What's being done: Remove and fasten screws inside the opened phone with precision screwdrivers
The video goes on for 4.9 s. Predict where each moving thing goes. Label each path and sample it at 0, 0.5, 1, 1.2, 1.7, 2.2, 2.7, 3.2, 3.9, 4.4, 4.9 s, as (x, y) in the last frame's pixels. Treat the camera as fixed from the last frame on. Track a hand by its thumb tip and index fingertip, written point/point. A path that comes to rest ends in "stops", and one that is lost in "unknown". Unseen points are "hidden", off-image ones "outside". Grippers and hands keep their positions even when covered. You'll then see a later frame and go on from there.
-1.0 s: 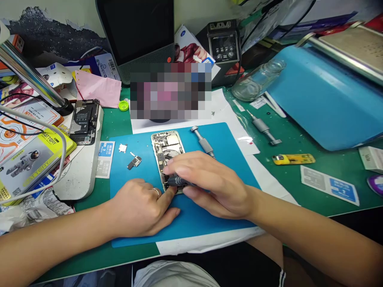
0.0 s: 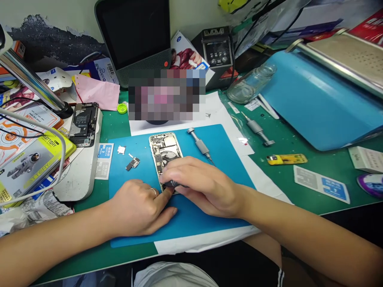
dark blue-gray precision screwdriver: (171, 183) (170, 184) (169, 185) (168, 185) (167, 185) (166, 187) (166, 186) (166, 186) (172, 184) (188, 183) (209, 145)
left hand: (175, 208)/(166, 200) (175, 207)/(161, 204) (175, 207)/(162, 203) (175, 204)/(165, 199) (175, 206)/(165, 200) (174, 205)/(163, 202) (174, 206)/(164, 201) (174, 205)/(159, 205) (175, 205)/(162, 204) (176, 207)/(169, 194) (176, 207)/(174, 188)
right hand: (177, 189)/(161, 176) (178, 199)/(161, 189) (180, 190)/(163, 185) (184, 202)/(163, 184) (178, 194)/(161, 181) (175, 191)/(159, 186) (174, 191)/(159, 185) (174, 192)/(159, 184) (177, 191)/(161, 179) (183, 185)/(168, 175) (205, 143)/(193, 149)

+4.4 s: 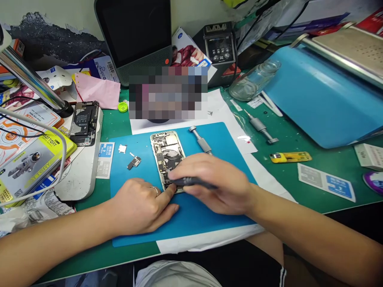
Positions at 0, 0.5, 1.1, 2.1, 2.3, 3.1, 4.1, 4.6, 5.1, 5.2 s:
dark blue-gray precision screwdriver: (190, 182) (211, 144) (192, 143) (211, 149) (208, 148) (199, 141) (186, 141) stops
light gray precision screwdriver: (202, 143) hidden hidden (205, 141) (202, 139) (206, 127) (210, 123) (225, 125) (211, 163) (207, 168)
left hand: (178, 206)/(171, 194) (178, 206)/(176, 187) (178, 207)/(176, 188) (177, 207)/(175, 188) (176, 207)/(176, 187) (177, 205)/(176, 188) (177, 206)/(176, 188) (178, 206)/(176, 187) (180, 214)/(178, 195) (181, 220)/(181, 201)
right hand: (185, 184)/(171, 174) (207, 142)/(195, 148) (199, 140)/(193, 133) (212, 136)/(198, 137) (206, 143)/(196, 136) (209, 136)/(195, 131) (208, 134)/(202, 106) (212, 136)/(236, 106) (203, 172)/(220, 153) (198, 178)/(212, 160)

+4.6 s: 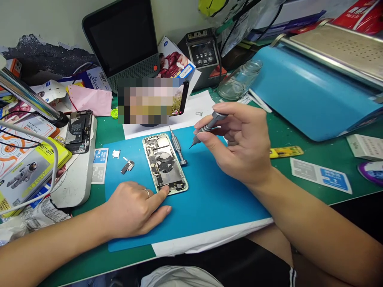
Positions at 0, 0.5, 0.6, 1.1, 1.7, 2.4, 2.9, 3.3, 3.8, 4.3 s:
light gray precision screwdriver: (207, 128) (192, 165) (189, 169) (173, 185) (177, 175) (164, 180) (181, 155) (186, 161) (186, 161) (183, 160)
left hand: (170, 208)/(169, 189) (172, 216)/(171, 197) (174, 222)/(174, 203) (173, 217)/(170, 201) (176, 240)/(173, 224) (174, 237)/(169, 224) (154, 182)/(149, 182) (160, 183)/(162, 175) (159, 182)/(162, 182) (160, 184)/(163, 183)
right hand: (197, 138)/(212, 110) (187, 174)/(194, 155) (184, 179)/(188, 162) (174, 194)/(167, 181) (175, 182)/(173, 172) (165, 184)/(162, 192) (181, 161)/(203, 143) (185, 170)/(209, 151) (185, 171)/(209, 150) (182, 170)/(205, 142)

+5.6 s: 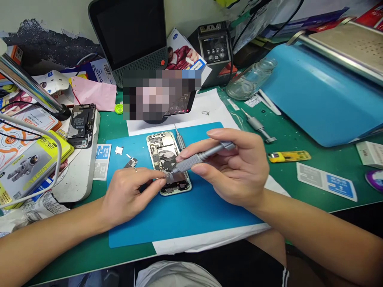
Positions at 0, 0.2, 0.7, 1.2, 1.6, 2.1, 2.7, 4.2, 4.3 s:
light gray precision screwdriver: (195, 159) (195, 160) (194, 161) (192, 162) (191, 162) (191, 162) (194, 160) (181, 184) (181, 185)
left hand: (163, 181)/(169, 179) (163, 181)/(167, 179) (164, 181)/(168, 180) (162, 181)/(166, 182) (163, 181)/(167, 182) (163, 183)/(167, 182) (164, 183)/(167, 176) (160, 183)/(154, 184) (162, 185)/(155, 183)
right hand: (192, 168)/(209, 138) (191, 168)/(209, 139) (190, 171)/(209, 137) (190, 172)/(206, 141) (189, 171)/(204, 140) (188, 172)/(202, 140) (190, 167)/(204, 136) (183, 192)/(177, 174) (183, 193)/(176, 176)

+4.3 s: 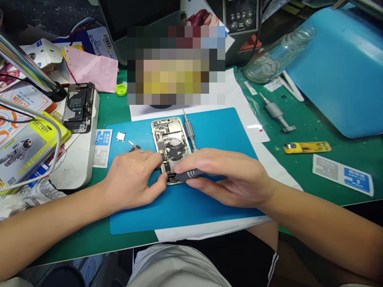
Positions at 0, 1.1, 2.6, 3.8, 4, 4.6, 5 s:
light gray precision screwdriver: (190, 173) (189, 174) (206, 161) (205, 163) (207, 162) (191, 172) (189, 172)
left hand: (165, 173)/(158, 172) (166, 172)/(155, 174) (171, 180)/(174, 171) (172, 178)/(173, 178) (173, 180)/(175, 173) (166, 173)/(160, 175) (167, 173)/(160, 176)
right hand: (190, 182)/(189, 163) (189, 182)/(193, 162) (203, 167)/(230, 133) (205, 167)/(231, 135) (204, 167)/(233, 134) (191, 180)/(194, 163) (190, 180)/(186, 166)

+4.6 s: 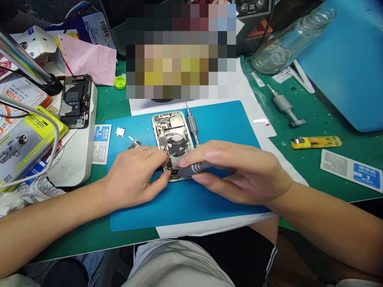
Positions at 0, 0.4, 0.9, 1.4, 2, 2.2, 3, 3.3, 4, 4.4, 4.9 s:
light gray precision screwdriver: (194, 168) (193, 169) (191, 173) (187, 174) (181, 175) (183, 175) hidden hidden hidden hidden hidden
right hand: (194, 177)/(200, 159) (193, 177)/(191, 162) (194, 182)/(199, 162) (195, 179)/(183, 166) (195, 187)/(179, 181) (198, 187)/(179, 178) (193, 186)/(175, 181) (193, 190)/(175, 185) (193, 186)/(175, 184) (194, 183)/(176, 179) (199, 185)/(178, 184)

